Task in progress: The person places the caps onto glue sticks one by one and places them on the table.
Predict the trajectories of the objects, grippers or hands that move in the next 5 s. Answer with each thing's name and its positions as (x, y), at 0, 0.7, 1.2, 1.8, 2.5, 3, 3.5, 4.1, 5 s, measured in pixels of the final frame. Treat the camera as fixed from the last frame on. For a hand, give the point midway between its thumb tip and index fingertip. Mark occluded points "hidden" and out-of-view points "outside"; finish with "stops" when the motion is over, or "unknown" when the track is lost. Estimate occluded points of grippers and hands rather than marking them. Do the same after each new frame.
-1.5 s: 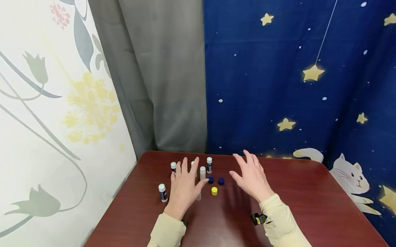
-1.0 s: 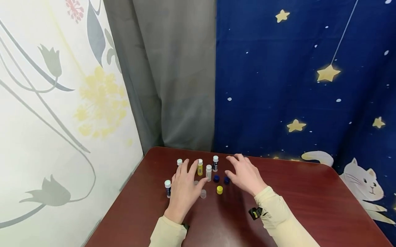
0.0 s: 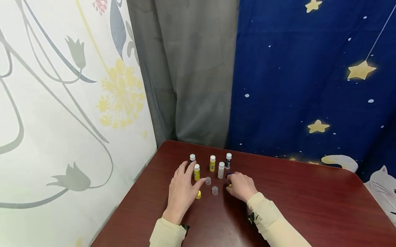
yellow cap: (230, 186) (230, 188) (232, 180) (237, 170) (252, 168) (262, 172) (264, 174) (265, 177) (266, 178)
right hand: (224, 187) (226, 189) (225, 182) (230, 171) (246, 168) (256, 172) (258, 174) (259, 176) (260, 178)

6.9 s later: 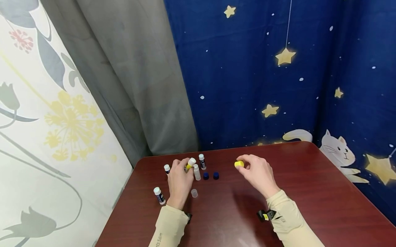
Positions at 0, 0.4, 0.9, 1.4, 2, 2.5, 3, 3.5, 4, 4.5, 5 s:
yellow cap: (239, 164) (238, 163) (233, 157) (228, 156) (223, 158) (219, 158) (218, 160) (218, 161) (217, 162) stops
yellow glue stick: (189, 165) (197, 166) (205, 164) (208, 164) (211, 164) (211, 162) (211, 163) (211, 164) (211, 165) stops
left hand: (188, 163) (196, 164) (204, 163) (206, 164) (209, 164) (208, 162) (208, 163) (208, 163) (209, 164) stops
right hand: (233, 164) (232, 163) (227, 157) (222, 156) (218, 159) (215, 159) (213, 161) (212, 162) (212, 163) stops

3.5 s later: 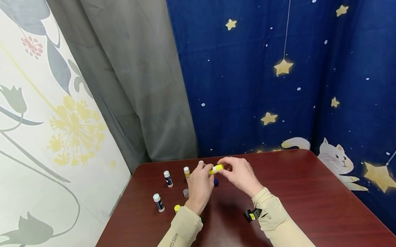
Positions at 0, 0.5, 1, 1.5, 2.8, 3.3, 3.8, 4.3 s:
yellow cap: (220, 167) (219, 169) (220, 169) (220, 171) (217, 173) (220, 165) (231, 152) (251, 143)
yellow glue stick: (213, 171) (213, 172) (214, 173) (214, 174) (212, 177) (211, 173) (223, 160) (245, 150)
right hand: (214, 169) (215, 170) (216, 170) (216, 172) (212, 173) (213, 166) (224, 153) (244, 145)

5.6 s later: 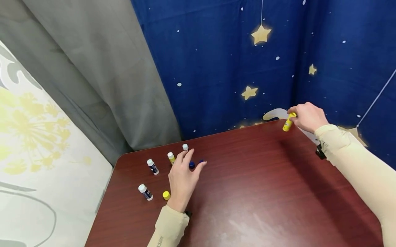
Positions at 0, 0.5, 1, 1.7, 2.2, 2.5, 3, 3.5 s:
yellow cap: (292, 116) (299, 121) (302, 126) (302, 128) hidden hidden hidden (298, 129)
yellow glue stick: (288, 125) (296, 129) (299, 135) stops
left hand: (196, 156) (194, 157) (195, 157) (194, 158) (193, 157) (191, 157) (188, 157) (188, 156)
right hand: (286, 117) (295, 121) (298, 126) (299, 129) (292, 123) (284, 117) (259, 115) (234, 126)

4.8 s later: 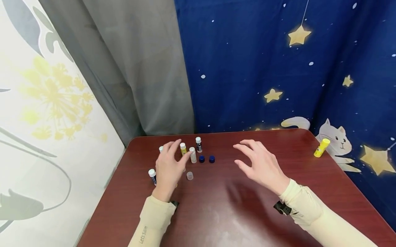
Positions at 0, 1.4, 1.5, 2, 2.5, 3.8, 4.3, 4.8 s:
dark blue glue stick: (153, 177) (155, 175) (155, 175) (155, 175) (153, 168) (167, 147) (182, 150) (182, 152)
left hand: (182, 147) (152, 172) (152, 173) (154, 172) (151, 164) (165, 144) (183, 148) (183, 151)
right hand: (231, 155) (229, 164) (230, 165) (231, 166) (233, 166) (237, 165) (230, 154) (212, 145)

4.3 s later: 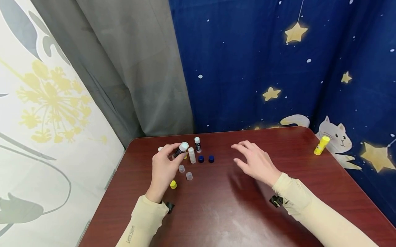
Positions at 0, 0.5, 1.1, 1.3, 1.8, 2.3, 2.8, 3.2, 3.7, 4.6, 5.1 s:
dark blue glue stick: (179, 151) (180, 153) (179, 155) (179, 156) (180, 153) (185, 147) (188, 146) (188, 145) (190, 145) (195, 145) (195, 146)
dark blue cap: (211, 158) (211, 158) (209, 158) (210, 159) (210, 152) (218, 137) (229, 131) (237, 133) (236, 136) (208, 138) (205, 141)
left hand: (181, 149) (181, 152) (180, 154) (180, 154) (182, 151) (186, 146) (188, 144) (189, 144) (190, 144) (196, 144) (196, 145)
right hand: (229, 154) (211, 145) (205, 159) (205, 160) (206, 154) (212, 139) (224, 132) (232, 134) (230, 137) (203, 139) (200, 142)

